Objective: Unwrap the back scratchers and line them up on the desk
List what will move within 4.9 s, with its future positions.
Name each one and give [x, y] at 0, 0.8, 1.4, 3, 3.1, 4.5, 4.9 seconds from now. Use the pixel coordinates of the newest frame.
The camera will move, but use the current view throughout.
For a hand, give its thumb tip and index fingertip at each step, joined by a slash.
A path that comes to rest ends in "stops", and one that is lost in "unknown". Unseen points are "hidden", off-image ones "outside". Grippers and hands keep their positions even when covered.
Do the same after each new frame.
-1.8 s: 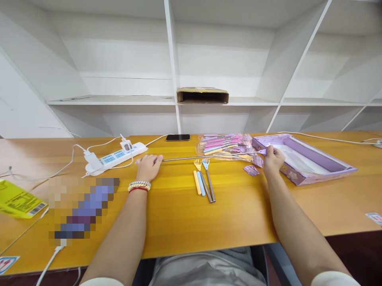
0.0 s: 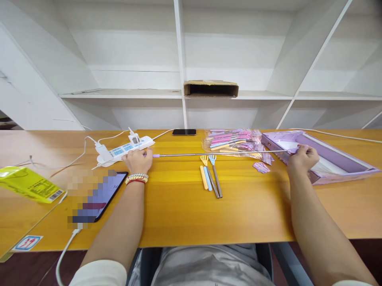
purple telescopic back scratcher: [224, 154] [218, 155] [218, 164] [217, 150] [217, 152] [229, 150] [220, 152]
purple handle grip: [155, 156] [168, 156] [202, 166] [165, 154] [173, 155] [151, 153] [147, 155]
left hand: [149, 150]/[148, 155] [163, 149]/[160, 158] [207, 167]/[196, 169] [161, 148]/[158, 157] [168, 148]/[164, 158] [145, 149]/[144, 157] [141, 149]/[141, 156]

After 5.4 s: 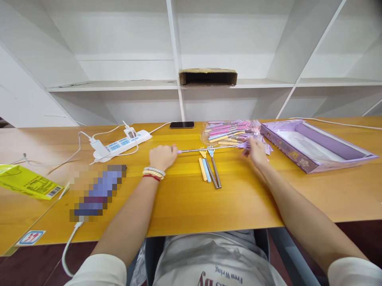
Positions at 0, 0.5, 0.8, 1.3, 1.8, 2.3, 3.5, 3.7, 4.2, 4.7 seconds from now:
purple telescopic back scratcher: [214, 149] [213, 158] [218, 153] [226, 147] [233, 151] [236, 158] [240, 169] [240, 179] [240, 154] [226, 170]
purple handle grip: [178, 152] [200, 160] [201, 157] [208, 153] [213, 158] [217, 164] [209, 169] [205, 170] [189, 153] [192, 168]
left hand: [173, 146]/[168, 155] [198, 152]/[192, 164] [203, 156]/[196, 160] [207, 161]/[205, 156] [211, 163]/[206, 163] [213, 166]/[211, 165] [211, 173]/[208, 178] [206, 172]/[201, 177] [189, 156]/[186, 161] [195, 164]/[191, 161]
right hand: [252, 136]/[244, 143] [220, 154]/[218, 151] [228, 148]/[228, 145] [240, 140]/[241, 146] [228, 151]/[227, 154] [219, 154]/[228, 166] [213, 168]/[220, 179] [212, 176]/[226, 181] [233, 156]/[233, 157] [224, 165]/[226, 159]

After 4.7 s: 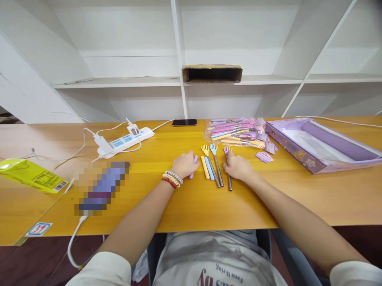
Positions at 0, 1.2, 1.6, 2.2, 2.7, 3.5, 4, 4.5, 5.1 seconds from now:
purple telescopic back scratcher: [229, 168] [221, 167] stops
yellow telescopic back scratcher: hidden hidden hidden hidden hidden [241, 138] [239, 125] [207, 141] [185, 163]
yellow handle grip: hidden hidden hidden hidden hidden hidden [226, 119] [189, 140] [187, 140]
clear plastic wrapper with pink label: hidden hidden hidden hidden hidden [243, 139] [241, 127] [206, 143] [182, 177]
left hand: [197, 162]/[193, 159] [201, 160]/[198, 157] [199, 156]/[194, 155] [193, 152]/[191, 157] [193, 149]/[189, 155] [193, 149]/[190, 155] [195, 150]/[192, 155] [207, 145]/[208, 147] [190, 144]/[189, 152]
right hand: [226, 163]/[228, 157] [219, 165]/[217, 163] [226, 157]/[224, 156] [232, 149]/[233, 152] [230, 145]/[229, 146] [226, 142]/[226, 132] [234, 136]/[234, 120] [212, 172]/[199, 151] [230, 149]/[227, 148]

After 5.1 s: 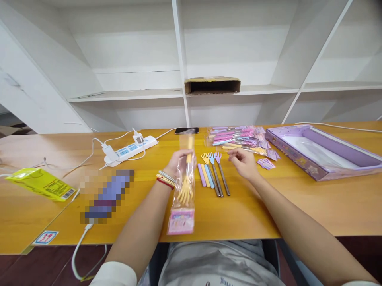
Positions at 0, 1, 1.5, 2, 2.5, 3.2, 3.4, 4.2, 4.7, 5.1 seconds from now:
yellow telescopic back scratcher: [188, 170] [201, 193] [194, 150] [193, 149] [193, 150] [197, 151] [198, 151] [220, 148] [236, 138] [240, 140]
yellow handle grip: [190, 149] [214, 176] [210, 155] [210, 157] [210, 157] [214, 159] [216, 159] [245, 150] [250, 141] [254, 143]
clear plastic wrapper with pink label: [185, 184] [190, 205] [187, 149] [187, 147] [186, 146] [189, 147] [189, 147] [196, 148] [180, 144] [173, 150]
left hand: [193, 152]/[192, 159] [216, 166]/[215, 180] [210, 155]/[209, 153] [205, 150]/[204, 152] [203, 149]/[203, 152] [209, 153]/[209, 155] [209, 153]/[210, 155] [182, 143]/[187, 145] [170, 144]/[170, 144] [161, 151]/[158, 149]
right hand: [231, 157]/[228, 155] [223, 169]/[223, 166] [220, 158]/[224, 158] [222, 160]/[222, 160] [222, 163]/[219, 160] [219, 167]/[218, 164] [219, 167]/[216, 163] [239, 147]/[237, 151] [261, 138]/[257, 142] [262, 142]/[260, 143]

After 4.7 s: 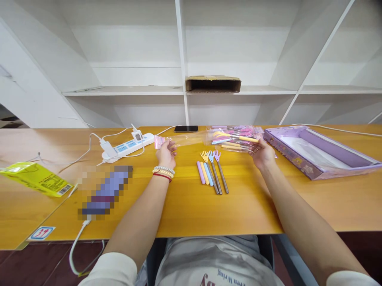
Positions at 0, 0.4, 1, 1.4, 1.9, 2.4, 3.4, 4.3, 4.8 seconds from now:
yellow telescopic back scratcher: [235, 137] [239, 139] [250, 139] [233, 146] [228, 150] [224, 155] [232, 182] [277, 185] [244, 142]
yellow handle grip: [249, 140] [253, 142] [243, 148] [221, 158] [210, 151] [207, 154] [204, 168] [187, 156] [204, 154]
clear plastic wrapper with pink label: [182, 141] [173, 147] [180, 149] stops
left hand: [170, 141]/[170, 141] [160, 148]/[157, 146] [165, 153]/[159, 148] [220, 166]/[221, 160] [203, 154]/[204, 152] [210, 157]/[206, 156] [212, 172]/[201, 172] [193, 155]/[186, 161] [205, 156]/[208, 151]
right hand: [259, 137]/[256, 142] [261, 142]/[259, 143] [240, 149]/[238, 143] [220, 158]/[216, 161] [240, 143]/[237, 148] [231, 154]/[231, 155] [217, 176]/[229, 182] [230, 166]/[238, 175] [232, 160]/[230, 159]

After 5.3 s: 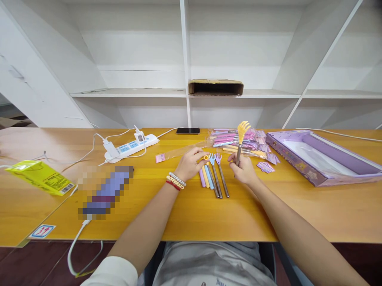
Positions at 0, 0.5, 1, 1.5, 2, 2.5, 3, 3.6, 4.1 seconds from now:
yellow telescopic back scratcher: [240, 145] [234, 147] [232, 147] [231, 147] [231, 147] [232, 147] [237, 155] [233, 159] [228, 159]
yellow handle grip: [205, 158] [206, 160] [205, 159] [199, 151] [195, 178] [198, 176] hidden hidden [199, 181]
left hand: [208, 160]/[210, 155] [208, 161]/[210, 157] [209, 161]/[210, 157] [203, 154]/[202, 155] [198, 165]/[194, 168] [199, 161]/[194, 162] [221, 171]/[221, 167] [215, 164]/[215, 161] [212, 157]/[204, 164]
right hand: [232, 164]/[230, 163] [231, 165]/[228, 164] [230, 165]/[228, 164] [230, 164]/[227, 162] [230, 164]/[227, 162] [229, 158]/[232, 164] [225, 160]/[224, 164] [233, 153]/[229, 157] [231, 150]/[226, 157]

